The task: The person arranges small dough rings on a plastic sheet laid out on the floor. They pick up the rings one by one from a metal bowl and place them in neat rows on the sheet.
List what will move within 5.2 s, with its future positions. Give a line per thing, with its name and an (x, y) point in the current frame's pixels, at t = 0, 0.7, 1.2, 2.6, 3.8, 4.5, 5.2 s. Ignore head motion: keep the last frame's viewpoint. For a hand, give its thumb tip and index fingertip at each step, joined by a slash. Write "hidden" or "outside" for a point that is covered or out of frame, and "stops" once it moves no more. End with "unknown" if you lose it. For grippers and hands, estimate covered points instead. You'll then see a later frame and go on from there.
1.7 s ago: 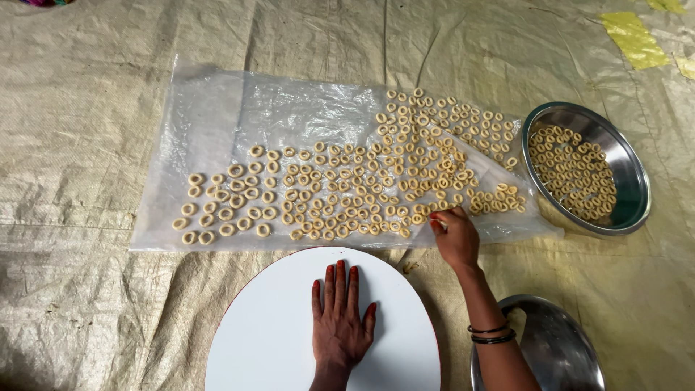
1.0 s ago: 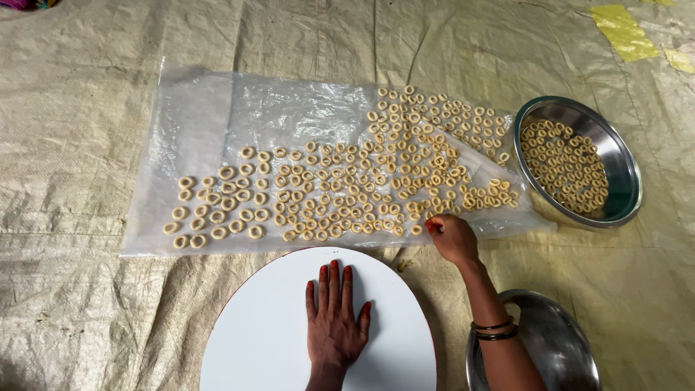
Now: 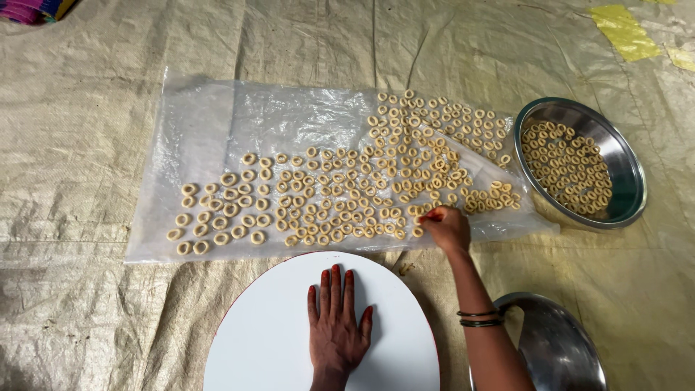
right hand: (418, 221)/(424, 220) (416, 216)/(425, 214) (431, 217)/(432, 218) (409, 201)/(411, 195) (397, 187)/(402, 186) (401, 184)/(401, 183) (393, 177)/(402, 173)

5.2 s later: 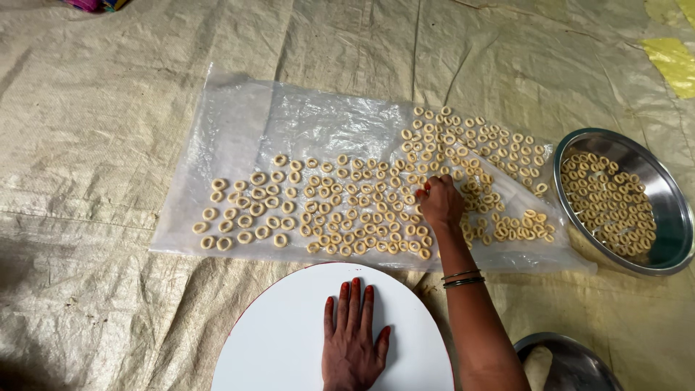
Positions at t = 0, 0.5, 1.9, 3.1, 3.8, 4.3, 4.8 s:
right hand: (420, 193)/(429, 190) (425, 196)/(429, 191) (416, 181)/(418, 175) (430, 178)/(436, 173) (425, 169)/(427, 161) (431, 172)/(435, 166) (436, 311)/(433, 303)

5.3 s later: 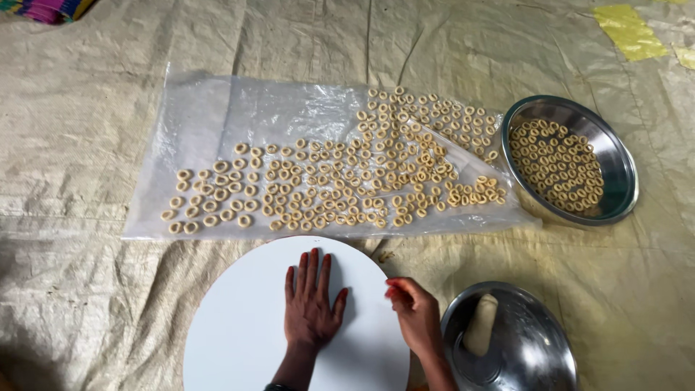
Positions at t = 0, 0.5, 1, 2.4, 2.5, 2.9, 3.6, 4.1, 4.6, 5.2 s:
left hand: (344, 289)/(324, 253) (345, 290)/(325, 255) (343, 267)/(338, 249) (407, 207)/(405, 200) (408, 206)/(407, 201) (412, 207)/(409, 201) (405, 196)/(408, 195) (420, 211)/(423, 208) (416, 214)/(414, 208) (411, 204)/(407, 197)
right hand: (392, 294)/(389, 282) (362, 300)/(360, 293) (364, 300)/(362, 291) (360, 303)/(358, 291) (360, 303)/(359, 292) (358, 298)/(357, 291) stops

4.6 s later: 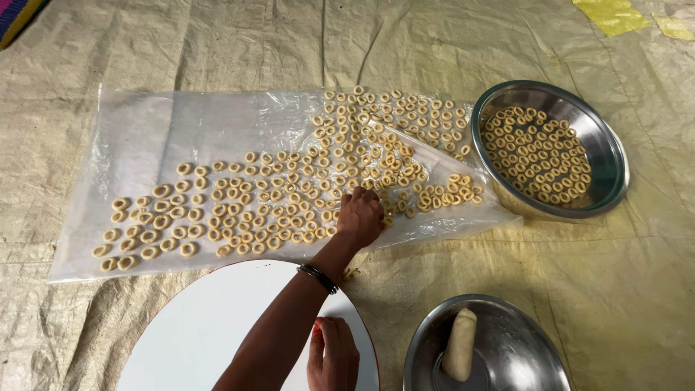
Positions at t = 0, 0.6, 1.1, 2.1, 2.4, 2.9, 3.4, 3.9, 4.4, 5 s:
left hand: (383, 225)/(379, 218) (376, 213)/(371, 206) (376, 219)/(381, 211) (387, 207)/(386, 203) (370, 204)/(371, 200) (386, 206)/(385, 201) (386, 205)/(388, 197) (387, 216)/(387, 206) (271, 372)/(265, 349) outside
right hand: (319, 328)/(318, 320) (317, 328)/(317, 320) (318, 328)/(317, 321) (319, 334)/(317, 319) (317, 331)/(316, 321) (316, 334)/(315, 319) (312, 335)/(315, 315) (315, 329)/(315, 320) (317, 337)/(316, 330) outside/(311, 370)

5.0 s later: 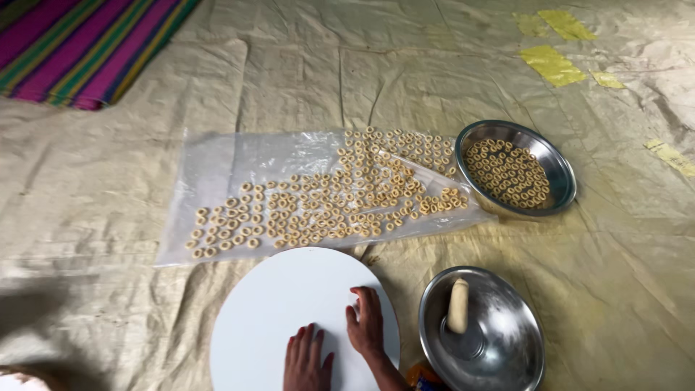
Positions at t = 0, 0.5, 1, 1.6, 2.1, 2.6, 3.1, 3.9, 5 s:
left hand: (330, 353)/(319, 326) (324, 389)/(311, 333) outside/(314, 334) (349, 305)/(339, 269) (356, 266)/(349, 239) (374, 186)/(374, 184) (379, 185)/(377, 180) (380, 176)/(386, 173) (379, 172)/(380, 173)
right hand: (349, 306)/(353, 289) (371, 334)/(370, 322) (371, 305)/(366, 300) (364, 293)/(363, 284) (356, 284)/(359, 261) (364, 277)/(370, 262) (360, 279)/(362, 270) (358, 275)/(359, 267) (357, 277)/(356, 270)

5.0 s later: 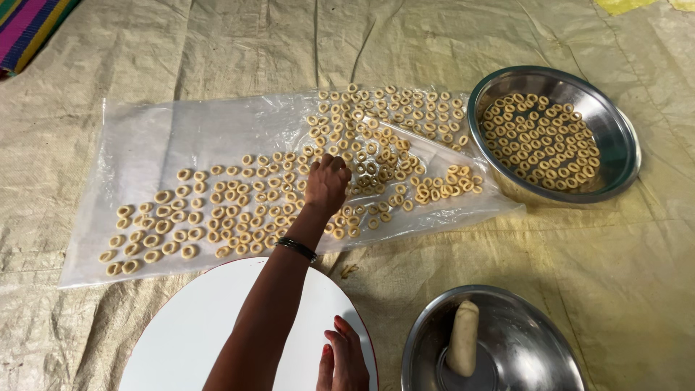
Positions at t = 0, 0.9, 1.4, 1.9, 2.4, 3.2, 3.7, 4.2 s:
left hand: (342, 180)/(344, 180) (354, 194)/(356, 195) (365, 186)/(361, 187) (360, 190)/(358, 182) (379, 187)/(374, 183) (356, 173)/(360, 172) (366, 178)/(364, 174) (361, 179)/(365, 178)

